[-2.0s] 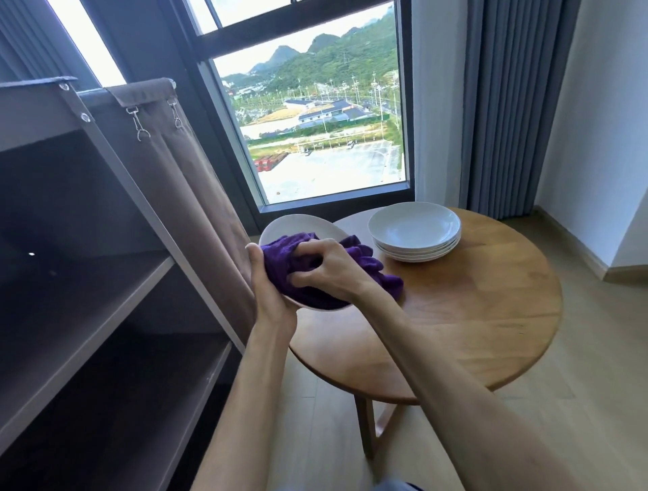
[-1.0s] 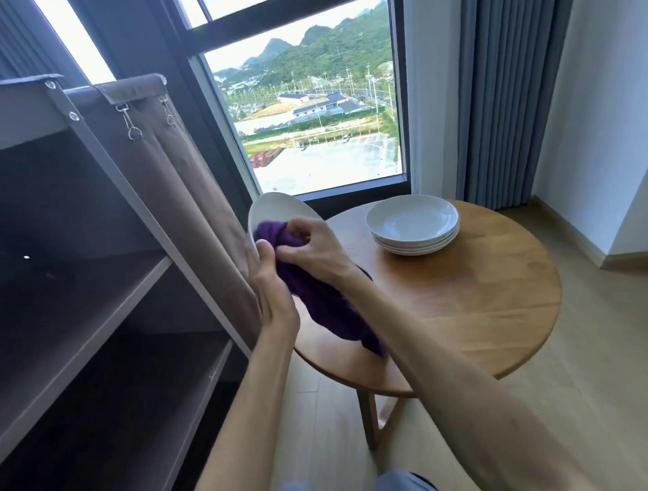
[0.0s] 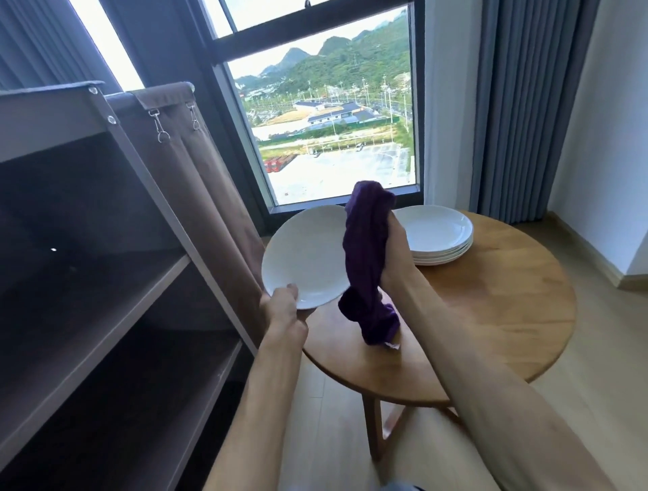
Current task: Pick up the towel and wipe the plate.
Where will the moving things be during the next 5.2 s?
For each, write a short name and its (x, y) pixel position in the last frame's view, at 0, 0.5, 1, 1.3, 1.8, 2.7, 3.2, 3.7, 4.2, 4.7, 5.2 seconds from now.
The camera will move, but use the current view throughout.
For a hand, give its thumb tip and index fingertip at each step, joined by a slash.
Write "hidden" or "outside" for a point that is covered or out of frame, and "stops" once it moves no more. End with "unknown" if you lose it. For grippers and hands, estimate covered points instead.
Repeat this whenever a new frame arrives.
purple towel: (368, 261) (371, 250) (375, 239) (368, 238) (363, 242) (355, 250) (348, 253) (371, 265) (379, 266) (370, 262) (356, 309)
white round plate: (312, 256) (318, 255) (326, 255) (329, 264) (317, 238) (331, 257) (330, 286) (321, 266) (328, 284) (320, 241) (324, 225)

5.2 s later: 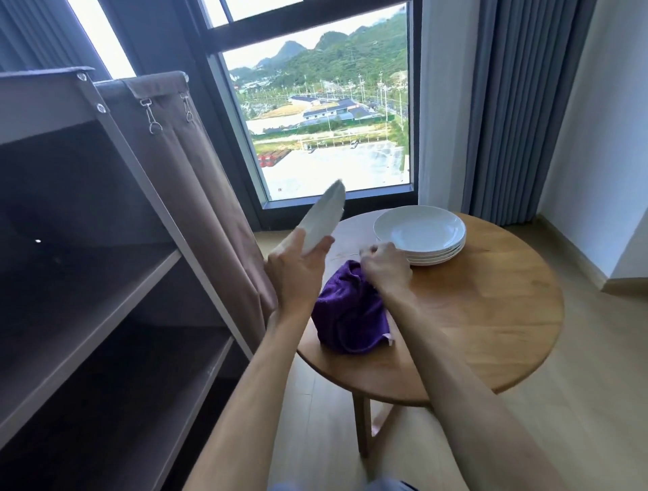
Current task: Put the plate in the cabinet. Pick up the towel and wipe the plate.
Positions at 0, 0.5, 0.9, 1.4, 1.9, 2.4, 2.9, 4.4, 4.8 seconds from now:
purple towel: (350, 309) (343, 321) (343, 321) (343, 321) hidden hidden hidden (365, 312) (373, 311)
white round plate: (319, 223) (298, 229) (159, 251) outside outside outside outside hidden hidden
left hand: (330, 233)/(310, 246) (306, 259)/(234, 216) (189, 296)/(88, 261) outside unknown
right hand: (359, 246)/(362, 261) (340, 233)/(333, 217) (221, 209)/(220, 214) outside outside outside outside (363, 288)/(370, 273) (362, 282)/(371, 263)

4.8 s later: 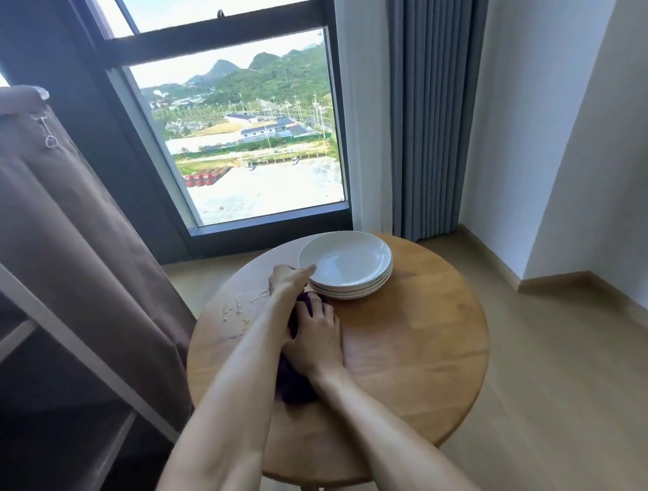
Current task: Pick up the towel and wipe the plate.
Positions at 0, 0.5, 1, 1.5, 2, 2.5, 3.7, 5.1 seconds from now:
purple towel: (297, 364) (296, 359) (287, 357) (293, 337) (231, 371) (273, 330) (243, 346) (264, 336)
white round plate: (344, 257) (345, 257) (324, 255) (218, 299) (209, 314) (226, 315) (249, 343) (232, 332)
left hand: (313, 265)/(306, 279) (304, 264)/(306, 268) (290, 269)/(291, 266) (198, 326)/(193, 309) (211, 358)/(202, 332) (193, 340)/(192, 308) (210, 357)/(223, 335) (189, 311)/(204, 305)
right hand: (285, 328)/(296, 302) (287, 324)/(294, 306) (288, 319)/(303, 299) (339, 253)/(339, 262) (233, 313)/(280, 292) (278, 306)/(287, 298) (259, 311)/(244, 298) (259, 288)/(270, 291)

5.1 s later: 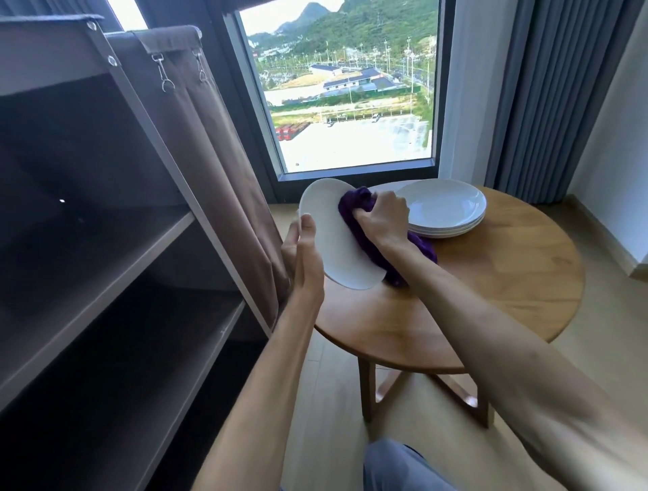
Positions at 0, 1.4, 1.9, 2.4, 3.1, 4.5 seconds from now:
purple towel: (373, 235) (335, 229) (357, 274) (353, 243) (367, 250) (361, 250)
white round plate: (341, 234) (326, 237) (324, 223) (312, 214) (342, 220) (337, 203)
left hand: (309, 215)/(319, 212) (300, 195)/(311, 197) (289, 223)/(295, 226) (283, 228)/(288, 220) (311, 244)/(326, 218) (319, 234)/(295, 203)
right hand: (358, 210)/(367, 215) (314, 208)/(303, 211) (332, 268)/(338, 266) (338, 241)/(344, 232) (356, 228)/(357, 232) (352, 218)/(353, 227)

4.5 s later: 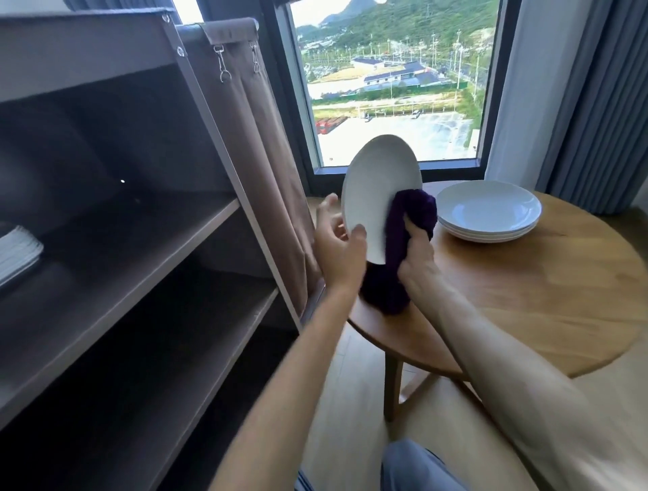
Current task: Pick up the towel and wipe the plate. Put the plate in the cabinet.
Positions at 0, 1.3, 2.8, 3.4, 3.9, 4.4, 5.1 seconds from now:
purple towel: (400, 248) (389, 251) hidden (417, 220) (413, 249) (409, 279) (409, 279)
white round plate: (381, 198) (382, 192) hidden (371, 247) (351, 199) (384, 213) (299, 207)
right hand: (394, 214)/(393, 224) (387, 217)/(376, 220) unknown

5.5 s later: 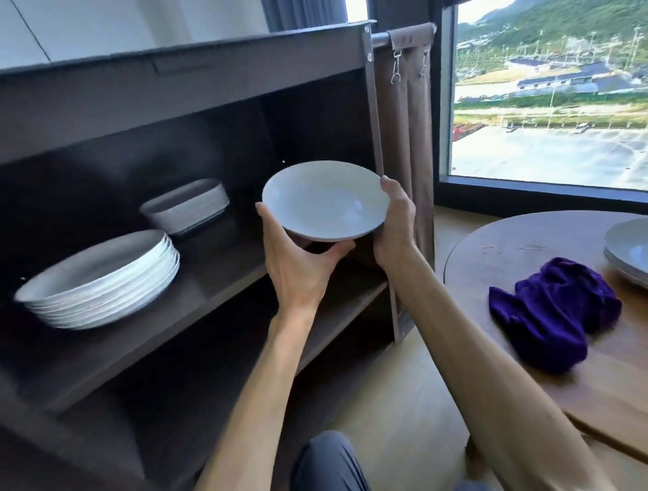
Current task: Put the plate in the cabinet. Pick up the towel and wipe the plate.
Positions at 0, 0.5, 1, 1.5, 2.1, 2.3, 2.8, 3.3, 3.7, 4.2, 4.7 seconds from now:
purple towel: (554, 312) (554, 312) (554, 312) (554, 312) (554, 312) (554, 312) (554, 312) (554, 312) (554, 312) (550, 311) (608, 332)
white round plate: (326, 200) (190, 220) (62, 234) (61, 250) (57, 263) (58, 265) (57, 268) (55, 268) (64, 269) hidden hidden
left hand: (355, 239)/(259, 200) (224, 253)/(120, 230) (119, 260)/outside (95, 270)/outside (93, 272)/outside (93, 273)/outside (94, 275)/(2, 281) (94, 274)/outside (210, 245)/(163, 218) (456, 266)/(438, 232) (580, 271)/(563, 260)
right hand: (379, 183)/(370, 184) (252, 186)/(242, 187) (136, 196)/(139, 199) (112, 216)/(136, 207) (128, 235)/(147, 222) (133, 234)/(144, 229) (139, 227)/(134, 230) (130, 226)/(139, 219) (268, 224)/(276, 200) (508, 282)/(542, 273) (623, 318)/(628, 312)

